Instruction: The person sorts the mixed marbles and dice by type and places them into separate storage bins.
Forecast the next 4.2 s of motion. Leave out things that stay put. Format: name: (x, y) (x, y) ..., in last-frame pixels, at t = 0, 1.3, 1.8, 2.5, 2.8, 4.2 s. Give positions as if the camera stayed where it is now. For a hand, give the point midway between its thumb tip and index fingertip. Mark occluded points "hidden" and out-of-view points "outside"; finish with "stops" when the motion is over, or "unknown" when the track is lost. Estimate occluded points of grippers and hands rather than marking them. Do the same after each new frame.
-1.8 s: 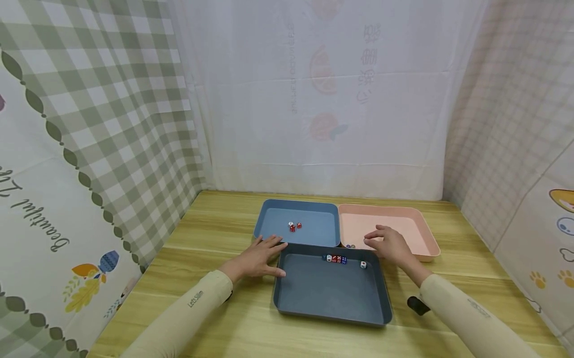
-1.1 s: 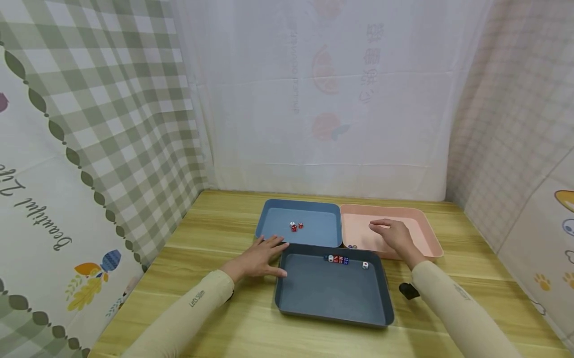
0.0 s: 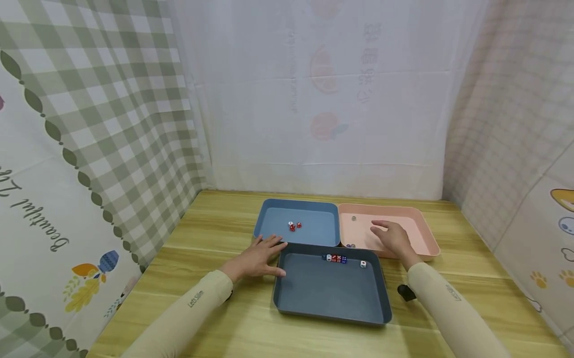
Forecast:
right hand: (379, 226) (375, 249) (378, 256) (379, 259) unknown

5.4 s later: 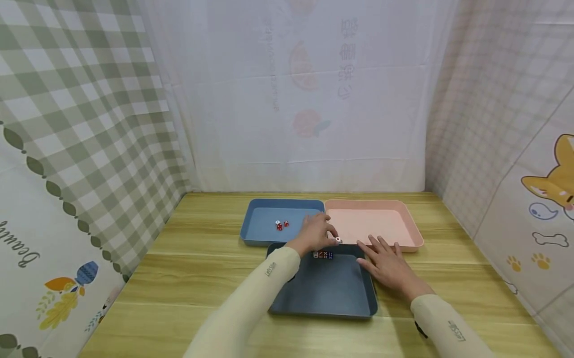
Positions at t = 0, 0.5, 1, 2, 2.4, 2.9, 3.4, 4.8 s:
white die: (338, 240) (310, 221) (286, 209) (272, 223) stops
left hand: (343, 243) (316, 224) (290, 212) (276, 214) (281, 211) (301, 222) (317, 247) (320, 260)

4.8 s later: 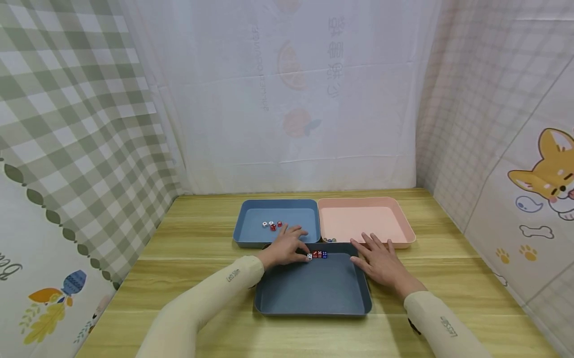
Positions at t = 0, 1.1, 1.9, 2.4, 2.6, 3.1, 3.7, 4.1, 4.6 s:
white die: (309, 257) (305, 250) (299, 236) (283, 219) (276, 213) (265, 211) (266, 219) stops
left hand: (314, 260) (310, 253) (304, 240) (289, 222) (282, 216) (270, 213) (270, 212) (273, 211) (282, 211)

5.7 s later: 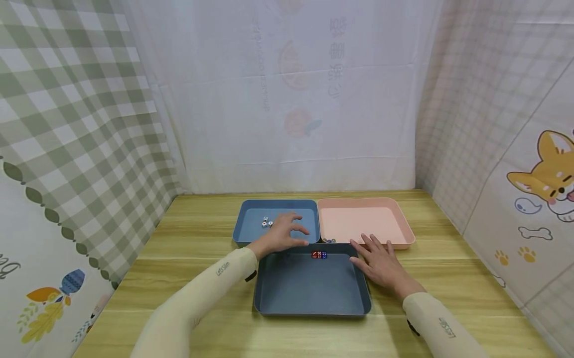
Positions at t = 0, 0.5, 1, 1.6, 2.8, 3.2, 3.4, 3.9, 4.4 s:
red die: (314, 255) (314, 255) (315, 255) (315, 259) (312, 261) (309, 253) (306, 247) (294, 228) (272, 214)
left hand: (313, 241) (317, 257) (318, 259) (318, 262) (319, 265) (316, 258) (313, 252) (300, 232) (278, 217)

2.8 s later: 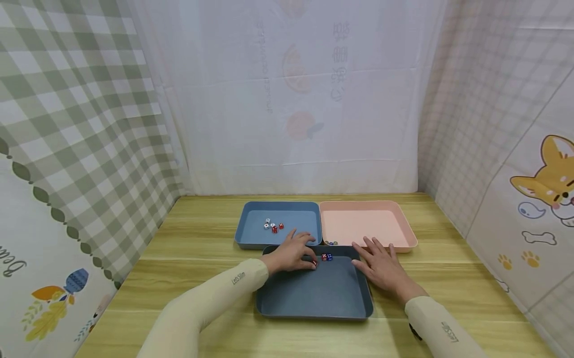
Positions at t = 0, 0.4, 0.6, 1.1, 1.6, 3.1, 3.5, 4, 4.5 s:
red die: (314, 264) (311, 256) (308, 250) (296, 230) (275, 216) (262, 227) stops
left hand: (321, 268) (318, 261) (315, 254) (302, 234) (280, 219) (268, 212) (291, 210) (323, 231) (333, 254)

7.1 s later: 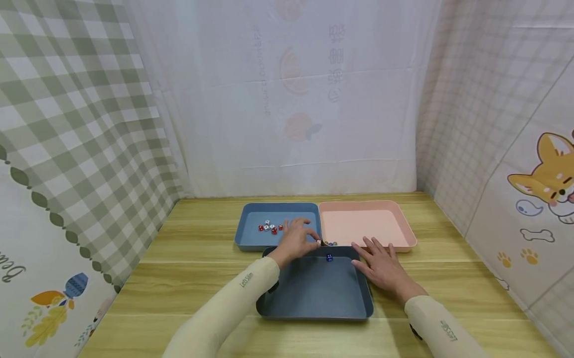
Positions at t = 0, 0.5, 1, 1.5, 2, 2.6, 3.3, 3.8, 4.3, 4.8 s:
red die: (319, 242) (310, 235) (299, 224) (292, 216) (283, 211) (279, 225) (279, 225) hidden hidden hidden
left hand: (325, 245) (316, 238) (306, 227) (298, 219) (289, 213) (283, 214) (288, 214) (298, 214) (316, 225) (317, 230)

